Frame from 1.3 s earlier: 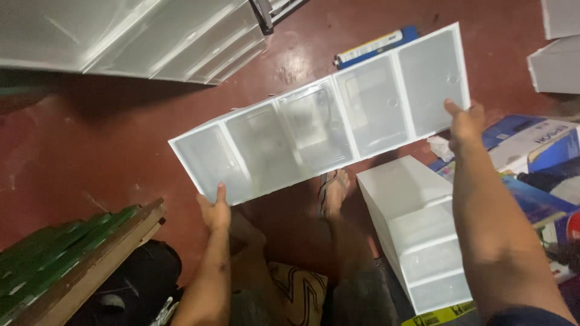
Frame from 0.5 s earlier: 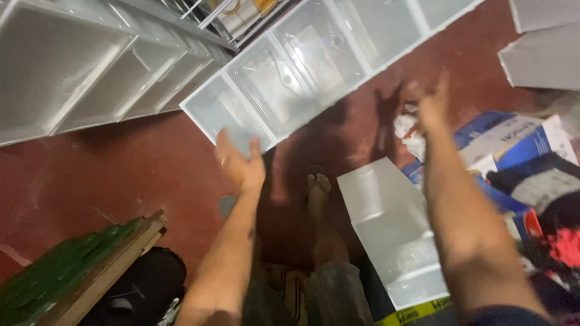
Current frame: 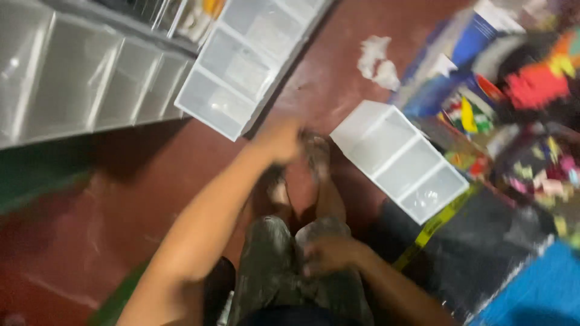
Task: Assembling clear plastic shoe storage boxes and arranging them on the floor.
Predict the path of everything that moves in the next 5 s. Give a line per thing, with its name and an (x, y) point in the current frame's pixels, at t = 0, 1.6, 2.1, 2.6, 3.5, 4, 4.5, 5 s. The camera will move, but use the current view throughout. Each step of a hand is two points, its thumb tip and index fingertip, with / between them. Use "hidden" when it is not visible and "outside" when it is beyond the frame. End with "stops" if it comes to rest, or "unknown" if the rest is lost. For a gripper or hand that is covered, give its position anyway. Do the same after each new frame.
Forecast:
clear three-box shoe storage stack: (401, 163) (401, 163) (401, 163) (416, 137) (407, 132) (339, 162) (291, 213) (279, 209)
left hand: (302, 150)/(304, 139) outside/(346, 320) (328, 215)/(318, 185) (365, 140)/(350, 124) (364, 134)/(343, 113) (297, 175)/(269, 172) (271, 186)/(239, 180) (315, 239)/(326, 244)
right hand: (308, 274)/(309, 261) outside (375, 212)/(378, 207) (424, 172)/(435, 170) (433, 156)/(459, 159) (378, 170)/(399, 167) (348, 246)/(358, 244) (273, 181)/(252, 160)

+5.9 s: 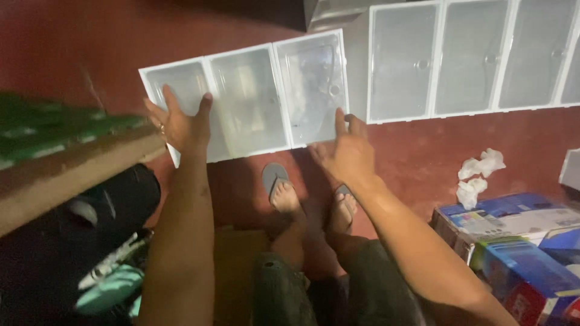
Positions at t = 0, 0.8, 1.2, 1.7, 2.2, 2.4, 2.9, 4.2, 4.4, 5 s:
clear five-box shoe storage stack: (521, 56) (458, 52) (455, 52) (445, 50) (444, 53) (445, 54) (441, 54) (447, 58) stops
clear three-box shoe storage stack: (246, 101) (256, 87) (250, 90) (252, 74) (258, 73) (263, 70) stops
left hand: (212, 94)/(160, 86) (307, 76)/(288, 31) (230, 58)/(182, 31) (220, 37)/(174, 22) (219, 39)/(175, 22) (226, 37)/(179, 19) (224, 32)/(176, 9) (223, 37)/(177, 19) (224, 39)/(179, 20) (220, 36)/(174, 18)
right hand: (317, 145)/(345, 108) (355, 45)/(368, 4) (361, 44)/outside (356, 47)/outside (353, 55)/outside (348, 64)/(364, 4) (345, 65)/(363, 4) (341, 50)/(357, 14) (349, 74)/(357, 40) (358, 96)/(347, 46)

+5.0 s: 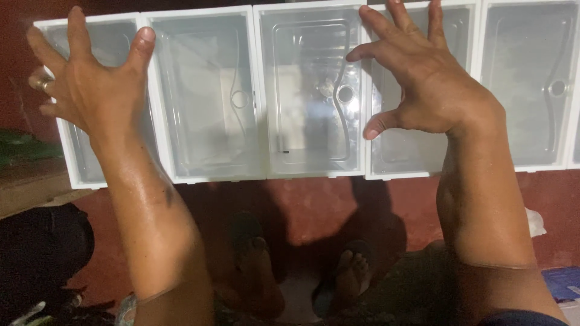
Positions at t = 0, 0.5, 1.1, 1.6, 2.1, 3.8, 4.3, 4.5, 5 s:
clear five-box shoe storage stack: (521, 89) (518, 89) (525, 85) (513, 75) (510, 77) (435, 91) (460, 90) (484, 84) (498, 85)
clear three-box shoe storage stack: (207, 95) (208, 96) (198, 94) (174, 106) (177, 110) hidden (181, 113) (170, 112) (163, 117)
left hand: (154, 45)/(77, 15) (157, 47)/(79, 15) (154, 47)/(73, 13) (343, 108)/(317, 25) (348, 107)/(300, 12) unknown
right hand: (369, 139)/(350, 63) (362, 136)/(366, 65) (351, 131)/(370, 73) (334, 120)/(357, 77) (334, 125)/(361, 86) (336, 175)/(344, 111) (339, 177)/(340, 118) (340, 178)/(337, 121) (346, 195)/(337, 132)

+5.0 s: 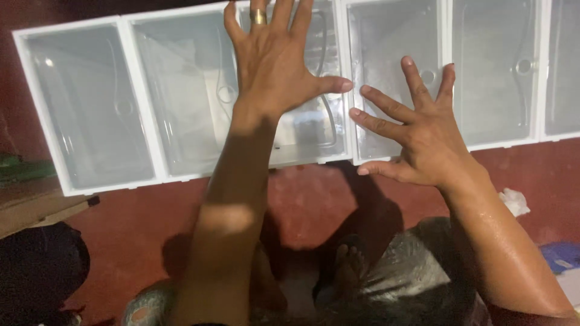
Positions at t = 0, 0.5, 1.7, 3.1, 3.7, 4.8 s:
clear five-box shoe storage stack: (507, 71) (519, 65) (519, 66) (552, 86) outside outside
clear three-box shoe storage stack: (192, 92) (191, 92) (193, 95) (256, 95) (242, 107) (223, 116)
left hand: (350, 92)/outside (351, 84)/outside (355, 90)/outside (180, 81)/(115, 74) (204, 98)/(135, 76) (251, 157)/(197, 158)
right hand: (359, 176)/(353, 116) (355, 179)/(352, 107) (358, 179)/(354, 100) (373, 79)/(403, 12) (440, 89)/(479, 47) (557, 132)/outside

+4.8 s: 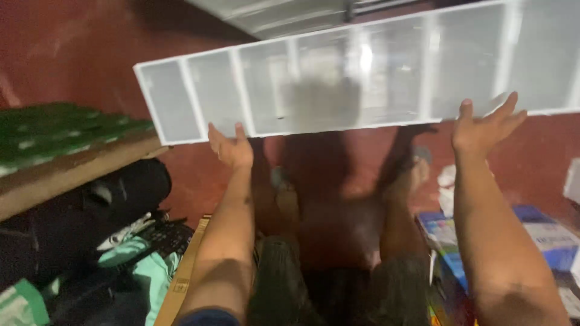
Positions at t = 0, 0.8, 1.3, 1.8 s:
clear five-box shoe storage stack: (467, 63) (496, 72) (492, 76) (506, 91)
clear three-box shoe storage stack: (216, 96) (265, 81) (268, 81) (271, 87)
left hand: (238, 123)/(207, 123) (224, 121)/(191, 120) (226, 119)/(194, 119) (258, 124)/(225, 116)
right hand: (465, 107)/(518, 96) (444, 98)/(491, 84) (443, 99)/(490, 84) (446, 125)/(495, 108)

